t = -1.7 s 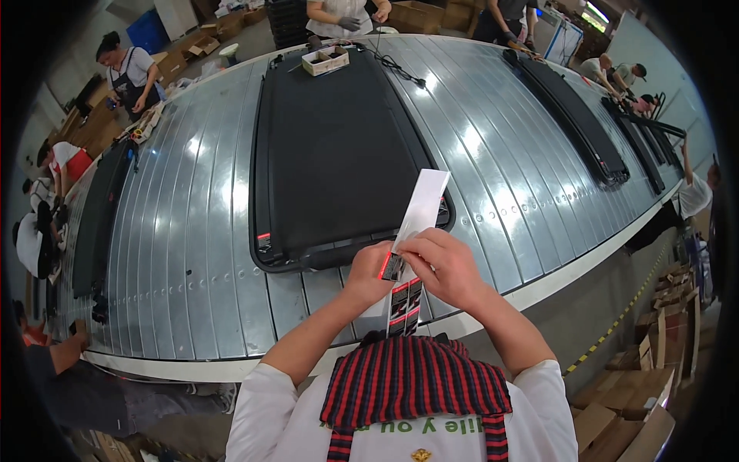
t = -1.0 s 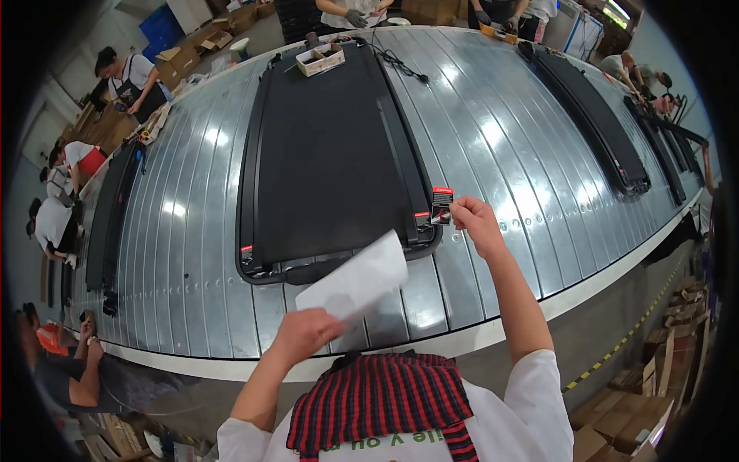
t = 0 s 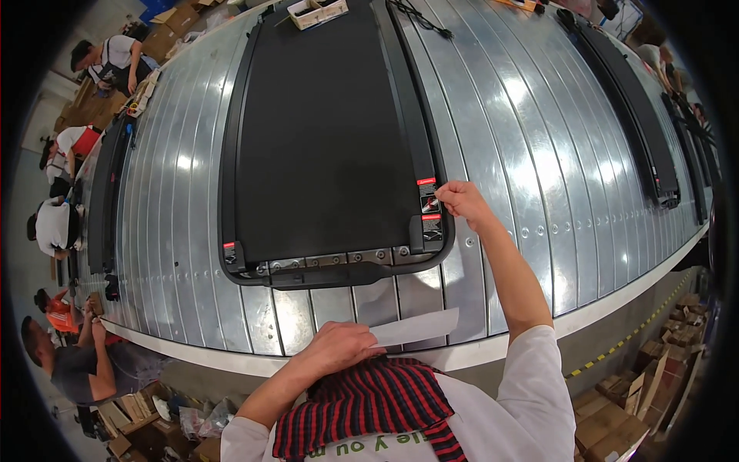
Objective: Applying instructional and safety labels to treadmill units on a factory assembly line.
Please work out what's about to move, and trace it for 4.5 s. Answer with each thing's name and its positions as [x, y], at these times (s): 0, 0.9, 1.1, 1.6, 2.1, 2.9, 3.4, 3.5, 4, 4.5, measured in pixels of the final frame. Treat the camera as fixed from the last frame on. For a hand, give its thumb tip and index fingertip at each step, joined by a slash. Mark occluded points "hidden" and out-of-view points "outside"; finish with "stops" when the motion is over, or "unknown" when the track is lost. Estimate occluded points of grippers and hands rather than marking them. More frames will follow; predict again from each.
white label backing sheets: [406, 329] [389, 330] [388, 330] [374, 330] [339, 329] [204, 312] [158, 292] [156, 295] [146, 294] [142, 287]
QR code sticker: hidden hidden hidden hidden hidden [252, 363] [203, 345] [201, 354] [189, 350] hidden
left hand: [383, 352]/[365, 349] [362, 348]/[349, 344] [360, 348]/[347, 344] [349, 350]/[334, 346] [309, 355]/[303, 352] [191, 340]/[195, 319] [148, 309]/[158, 292] [143, 308]/[153, 292] [156, 329]/[161, 321] [179, 346]/[179, 325]
right hand: [438, 195]/[438, 198] [442, 190]/[443, 194] [444, 191]/[443, 194] [443, 192]/[449, 181] [430, 196]/[434, 179] unknown

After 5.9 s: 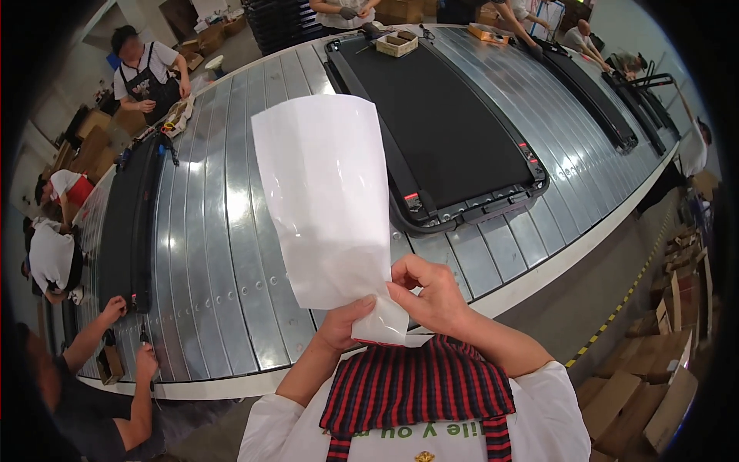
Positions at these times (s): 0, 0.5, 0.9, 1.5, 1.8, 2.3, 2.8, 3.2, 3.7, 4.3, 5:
white label backing sheets: [328, 208] [331, 228] [371, 247] [373, 222] [383, 227] [352, 261] [308, 287] [289, 286] [265, 326] [260, 327] [316, 286]
QR code sticker: hidden hidden hidden hidden hidden [405, 312] [373, 310] hidden hidden hidden hidden
left hand: [367, 298]/[386, 284] [332, 305]/[360, 292] [360, 314]/[374, 295] [400, 308]/[410, 293] [386, 307]/[402, 298] [363, 327]/[372, 310] [342, 332]/[360, 315] [335, 331]/[339, 313] [330, 346]/[331, 328] [325, 359]/[326, 343] [366, 328]/[370, 315]
right hand: [389, 287]/[396, 283] [364, 311]/[370, 306] [398, 312]/[406, 305] [435, 296]/[427, 297] [425, 301]/[419, 306] [409, 300]/[404, 305] [372, 309]/[376, 307] [359, 332]/[353, 322] [352, 344]/[341, 333] [341, 354]/[340, 343] [391, 331]/[391, 321]

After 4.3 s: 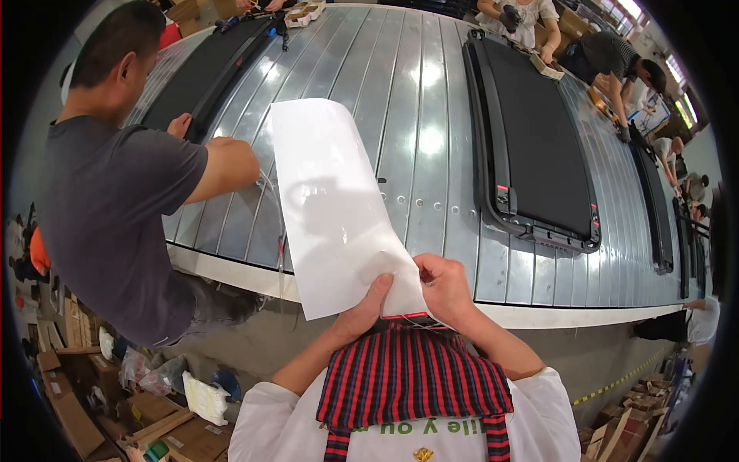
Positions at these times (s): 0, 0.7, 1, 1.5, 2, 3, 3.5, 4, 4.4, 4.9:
white label backing sheets: [335, 214] [415, 204] [472, 207] [448, 230] [444, 228] [409, 230] [407, 222] [427, 231] [474, 211] [419, 233]
QR code sticker: hidden hidden hidden hidden hidden hidden hidden [459, 231] [505, 242] [453, 243]
left hand: [387, 276]/[390, 263] [433, 268]/[438, 261] [468, 263]/[471, 257] [457, 258]/[449, 252] [455, 258]/[450, 247] [430, 251]/[428, 239] [404, 244]/[423, 246] [408, 252]/[415, 250] [424, 249]/[423, 245] [436, 251]/[434, 242]
right hand: [404, 279]/[407, 269] [462, 280]/[465, 271] [504, 273]/[505, 264] [484, 266]/[482, 254] [478, 266]/[478, 256] [445, 264]/[446, 253] [439, 251]/[437, 249] [467, 230]/[462, 233] [528, 241]/[524, 228] [459, 247]/[459, 245]

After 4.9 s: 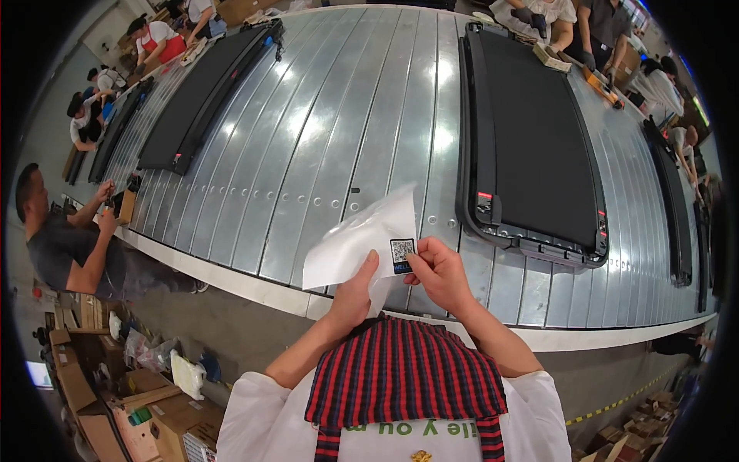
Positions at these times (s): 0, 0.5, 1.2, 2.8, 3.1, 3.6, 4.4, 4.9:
white label backing sheets: [365, 243] [352, 228] [334, 219] [348, 197] [348, 218] [325, 240] [333, 230] [321, 235]
QR code sticker: [403, 255] [392, 252] hidden [319, 254] [332, 268] [499, 198] [480, 187] [481, 188]
left hand: [381, 263]/[386, 252] [373, 260]/[385, 255] [357, 264]/[369, 258] [343, 258]/[350, 241] [352, 261]/[357, 243] [334, 265]/[328, 254] [343, 261]/[331, 250] unknown
right hand: [408, 260]/[410, 257] [390, 266]/[394, 262] [375, 258]/[374, 258] [337, 247]/[334, 242] [351, 267]/[345, 260] [508, 200]/[509, 204] [487, 187]/[488, 190] [488, 187]/[490, 190]

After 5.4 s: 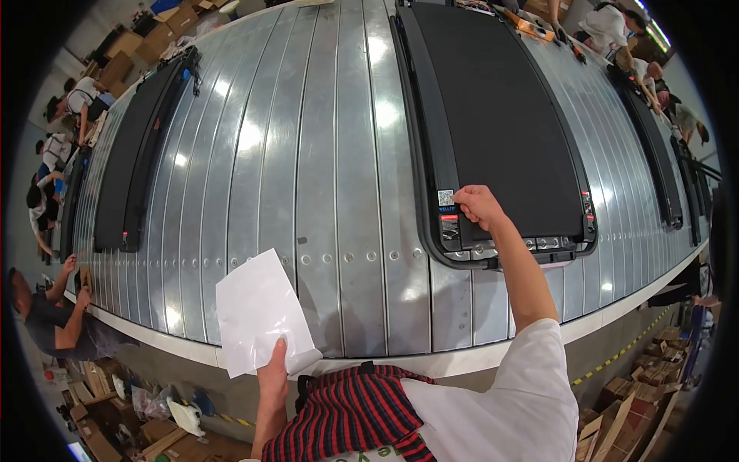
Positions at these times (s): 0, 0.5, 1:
white label backing sheets: [269, 308] [261, 314] [240, 326]

